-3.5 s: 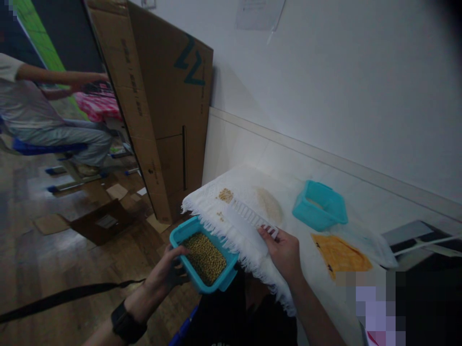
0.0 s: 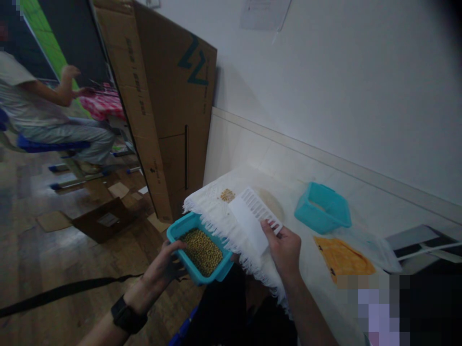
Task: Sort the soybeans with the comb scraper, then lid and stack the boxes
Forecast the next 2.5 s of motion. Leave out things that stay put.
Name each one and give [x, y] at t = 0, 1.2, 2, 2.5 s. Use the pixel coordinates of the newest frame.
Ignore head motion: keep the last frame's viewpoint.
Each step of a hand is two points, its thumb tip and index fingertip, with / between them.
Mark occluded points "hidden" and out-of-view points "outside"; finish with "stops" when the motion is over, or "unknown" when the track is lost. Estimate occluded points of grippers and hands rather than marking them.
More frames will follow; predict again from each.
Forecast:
white comb scraper: [254, 219] [242, 218] [252, 224] [261, 221]
right hand: [260, 220]/[260, 233] [247, 225]/[250, 242] [259, 223]/[255, 235] [268, 218]/[264, 230]

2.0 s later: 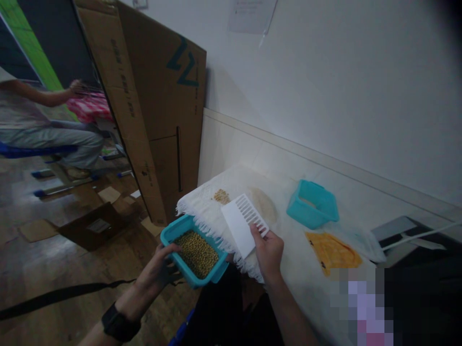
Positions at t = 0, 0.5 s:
white comb scraper: [245, 223] [254, 220]
right hand: [251, 222]/[248, 234] [260, 217]/[257, 228]

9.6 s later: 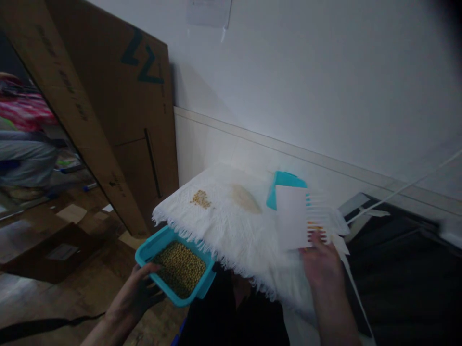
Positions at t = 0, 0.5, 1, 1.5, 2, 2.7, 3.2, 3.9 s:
white comb scraper: [302, 217] [344, 233] [229, 203] [226, 210] [230, 215] [227, 214] [226, 213] [221, 216]
right hand: [310, 229]/[309, 226] [344, 246]/[347, 242] [238, 206]/[237, 207] [235, 210]/[235, 215] [239, 213]/[239, 218] [234, 216]/[235, 220] [234, 215]/[234, 219] [230, 217]/[230, 221]

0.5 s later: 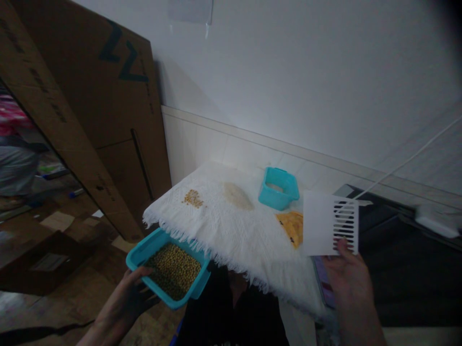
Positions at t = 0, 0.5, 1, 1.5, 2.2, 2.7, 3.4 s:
white comb scraper: [330, 224] [221, 201] [218, 208] [222, 213] [218, 212] [217, 211] [212, 215]
right hand: [331, 236]/[334, 233] [230, 204]/[229, 205] [226, 208]/[227, 212] [229, 211]/[231, 215] [224, 214]/[226, 218] [224, 212]/[226, 216] [221, 215]/[222, 219]

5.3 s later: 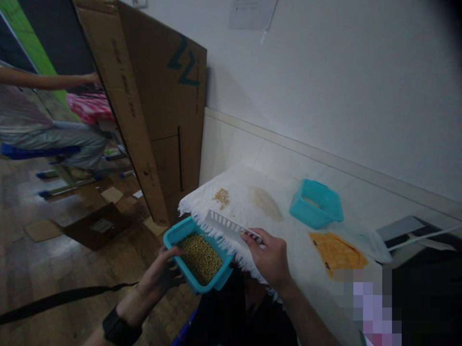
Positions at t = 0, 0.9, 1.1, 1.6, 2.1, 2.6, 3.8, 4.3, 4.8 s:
white comb scraper: [231, 231] [250, 232] [242, 241] [244, 221] [236, 210] [235, 210] [228, 217] [220, 227] [238, 217]
right hand: [245, 229]/[243, 233] [260, 237]/[258, 240] [253, 244]/[248, 247] [253, 225]/[250, 227] [247, 213]/[244, 215] [245, 213]/[243, 215] [238, 220]/[235, 222] [232, 228]/[230, 231] [246, 213]/[249, 223]

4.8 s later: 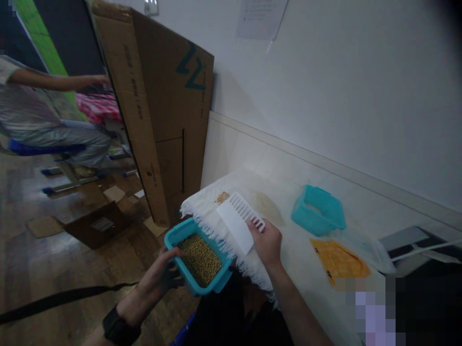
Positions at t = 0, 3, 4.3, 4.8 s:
white comb scraper: [240, 220] [259, 197] [246, 202] [245, 202]
right hand: [249, 217]/[251, 227] [264, 199]/[261, 201] [252, 204]/[249, 205] [251, 204]/[249, 207]

